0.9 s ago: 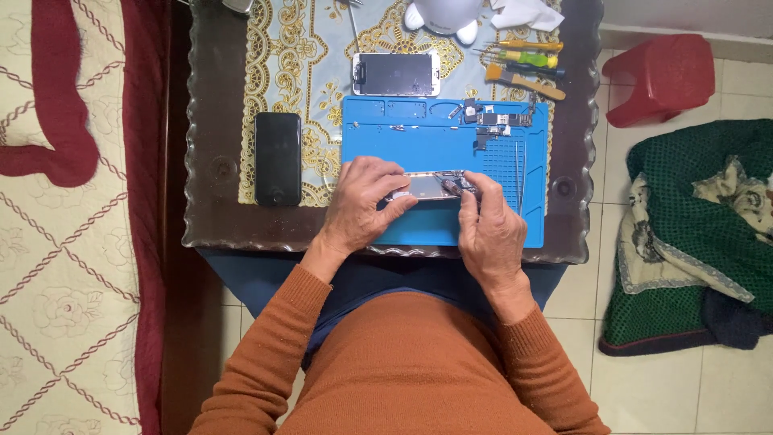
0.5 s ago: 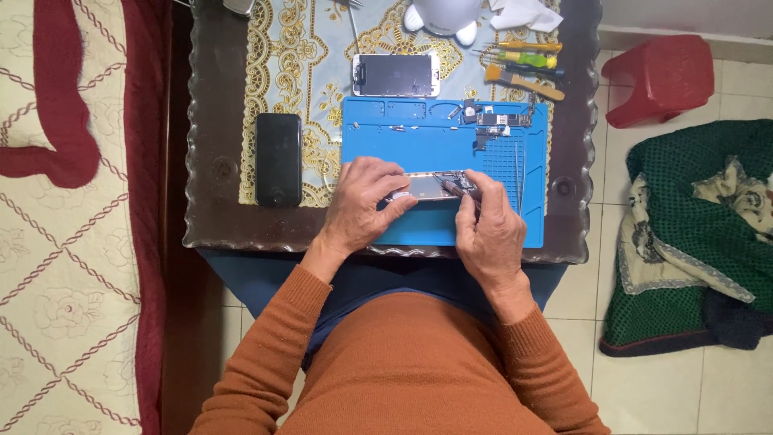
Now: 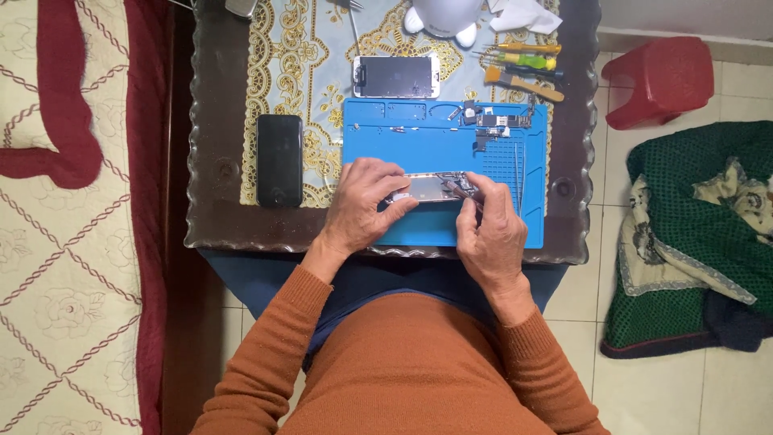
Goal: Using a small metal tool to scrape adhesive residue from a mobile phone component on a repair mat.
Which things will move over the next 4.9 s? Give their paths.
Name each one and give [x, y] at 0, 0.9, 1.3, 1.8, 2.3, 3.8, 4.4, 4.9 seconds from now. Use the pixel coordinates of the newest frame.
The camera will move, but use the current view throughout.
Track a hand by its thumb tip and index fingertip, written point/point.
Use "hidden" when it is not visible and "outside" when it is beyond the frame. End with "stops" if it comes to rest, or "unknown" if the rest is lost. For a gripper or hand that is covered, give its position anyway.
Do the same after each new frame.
small metal tool: [470, 193] [467, 153] [468, 152] [472, 152] [480, 165] [488, 188] [486, 191] [484, 193]
left hand: [420, 201]/[409, 185] [419, 207]/[410, 177] [437, 163]/[429, 141] [442, 156]/[436, 134] [406, 191]/[400, 166] [456, 211]/[460, 177] [457, 206]/[458, 178] [444, 207]/[447, 181]
right hand: [471, 201]/[469, 173] [484, 160]/[477, 150] [484, 160]/[477, 151] [488, 161]/[481, 153] [493, 175]/[486, 168] [499, 200]/[492, 194] [495, 204]/[491, 197] [493, 208]/[489, 197]

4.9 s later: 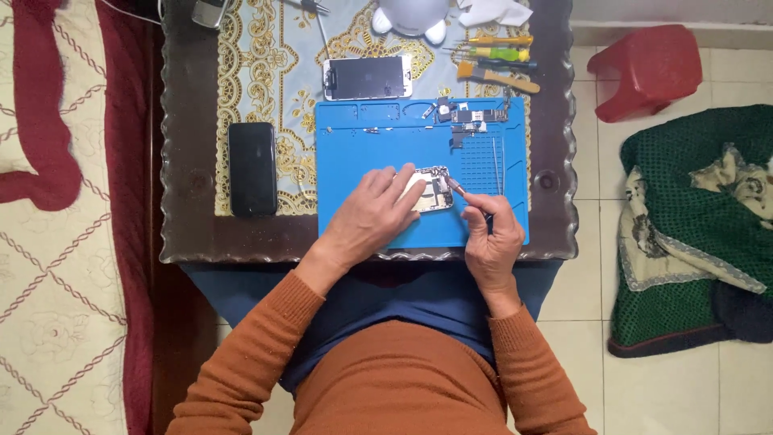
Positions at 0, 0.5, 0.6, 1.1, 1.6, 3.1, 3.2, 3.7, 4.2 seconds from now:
right hand: [470, 206]/[466, 195] [477, 200]/[475, 189] [476, 199]/[474, 189] [474, 202]/[473, 194] [460, 198]/[460, 192] [453, 198]/[454, 188] [453, 198]/[452, 188] [458, 198]/[454, 190] [460, 202]/[455, 182]

